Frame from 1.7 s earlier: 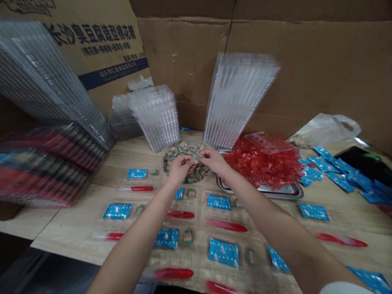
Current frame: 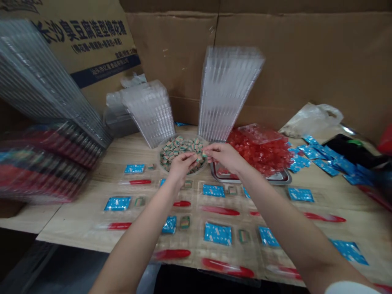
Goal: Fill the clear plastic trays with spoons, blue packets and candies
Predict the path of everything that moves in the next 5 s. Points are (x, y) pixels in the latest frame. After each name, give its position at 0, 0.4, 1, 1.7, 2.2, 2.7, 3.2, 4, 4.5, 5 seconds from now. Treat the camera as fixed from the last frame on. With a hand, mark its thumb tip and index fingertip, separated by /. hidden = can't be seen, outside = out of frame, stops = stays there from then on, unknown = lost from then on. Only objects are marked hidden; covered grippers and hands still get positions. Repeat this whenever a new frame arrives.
small green and tan wrapped candy: (204, 154) (235, 175) hidden hidden hidden (279, 194) stops
left hand: (199, 155)/(196, 154) (233, 174)/(231, 170) (266, 196)/(269, 194) (277, 197)/(275, 193) (271, 193)/(276, 192) (274, 196)/(279, 192) (192, 164)/(192, 159) (180, 162)/(188, 157) (189, 147)/(188, 148) (192, 148)/(191, 149)
right hand: (203, 153)/(201, 151) (239, 173)/(237, 171) (281, 190)/(280, 191) (284, 192)/(280, 194) (294, 192)/(289, 190) (288, 195)/(285, 194) (288, 194)/(282, 195) (193, 150)/(194, 152) stops

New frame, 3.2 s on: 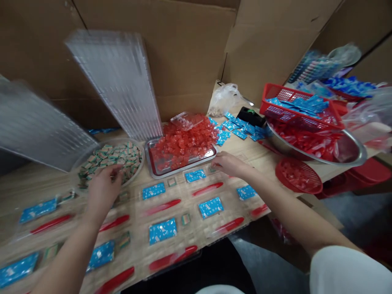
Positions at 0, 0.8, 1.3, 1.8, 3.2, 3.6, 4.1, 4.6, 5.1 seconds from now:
small green and tan wrapped candy: hidden hidden (115, 157) (118, 158) (243, 154) stops
left hand: (121, 172)/(121, 167) (106, 175)/(115, 166) (109, 156)/(110, 157) (109, 156)/(112, 157) (237, 173)/(243, 172) (234, 173)/(238, 174) stops
right hand: (214, 165)/(211, 168) (123, 157)/(126, 157) (112, 159)/(113, 157) (113, 158)/(116, 157) (245, 154)/(244, 153) (245, 153)/(242, 152) (245, 154)/(243, 155) (246, 154)/(243, 156) (246, 157)/(243, 159)

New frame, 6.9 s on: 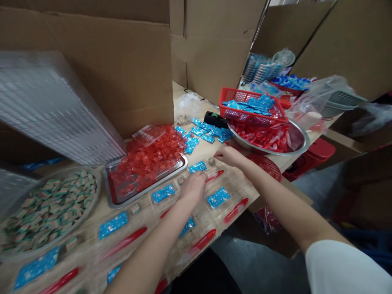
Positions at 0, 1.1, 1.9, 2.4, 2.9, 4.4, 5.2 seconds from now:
small green and tan wrapped candy: hidden hidden (60, 192) (62, 195) (56, 194) (11, 215) (156, 189)
left hand: (203, 181)/(207, 182) (43, 228)/(51, 217) (44, 198)/(50, 192) (49, 197)/(50, 196) (46, 197)/(46, 197) (7, 216)/(11, 212) (153, 193)/(152, 187)
right hand: (217, 157)/(215, 159) (97, 190)/(97, 192) (58, 192)/(59, 194) (56, 194)/(61, 193) (46, 195)/(59, 193) (65, 187)/(62, 186) (154, 192)/(157, 189)

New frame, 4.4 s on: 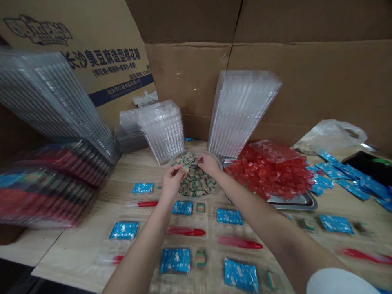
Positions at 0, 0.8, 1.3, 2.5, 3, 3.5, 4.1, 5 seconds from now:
small green and tan wrapped candy: (183, 167) (322, 228) outside outside outside stops
left hand: (187, 168)/(184, 166) (327, 234)/(313, 221) outside outside outside (253, 234)/(248, 223) (189, 185)/(193, 182) (200, 171)/(199, 172)
right hand: (198, 163)/(196, 161) (338, 237)/(330, 231) outside outside outside outside (207, 178)/(202, 177) (199, 172)/(200, 171)

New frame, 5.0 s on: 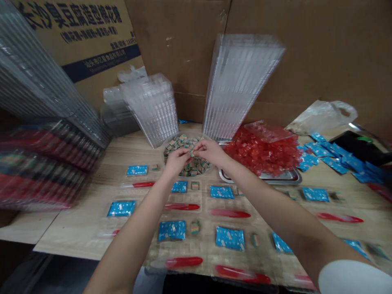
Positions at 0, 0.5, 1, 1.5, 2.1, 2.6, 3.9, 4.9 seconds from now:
small green and tan wrapped candy: (190, 153) (189, 154) (190, 155) (199, 157) (209, 157) (224, 161) (292, 212) (324, 247)
left hand: (194, 152)/(194, 153) (189, 152)/(188, 153) (190, 153)/(189, 153) (197, 156)/(197, 153) (209, 156)/(206, 152) (224, 161)/(220, 155) (297, 213)/(288, 208) (325, 259)/(337, 258)
right hand: (194, 153)/(195, 151) (206, 163)/(207, 162) (202, 153)/(200, 152) (198, 153)/(199, 152) (219, 152)/(218, 150) (227, 160)/(226, 159) (295, 224)/(285, 209) (323, 244)/(318, 243)

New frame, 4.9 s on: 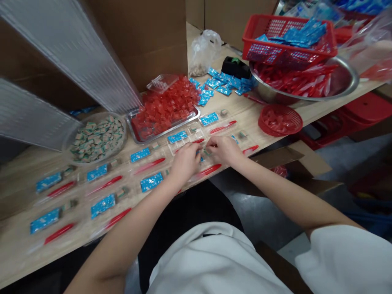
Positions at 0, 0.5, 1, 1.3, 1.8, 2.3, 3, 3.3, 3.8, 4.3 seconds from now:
left hand: (202, 155)/(205, 151) (202, 155)/(206, 151) (201, 154)/(203, 149) (200, 155)/(203, 151) (200, 157)/(203, 152) (202, 157)/(204, 152) (210, 177)/(206, 160) (210, 177)/(206, 161) (209, 176)/(206, 162) (208, 181)/(210, 165)

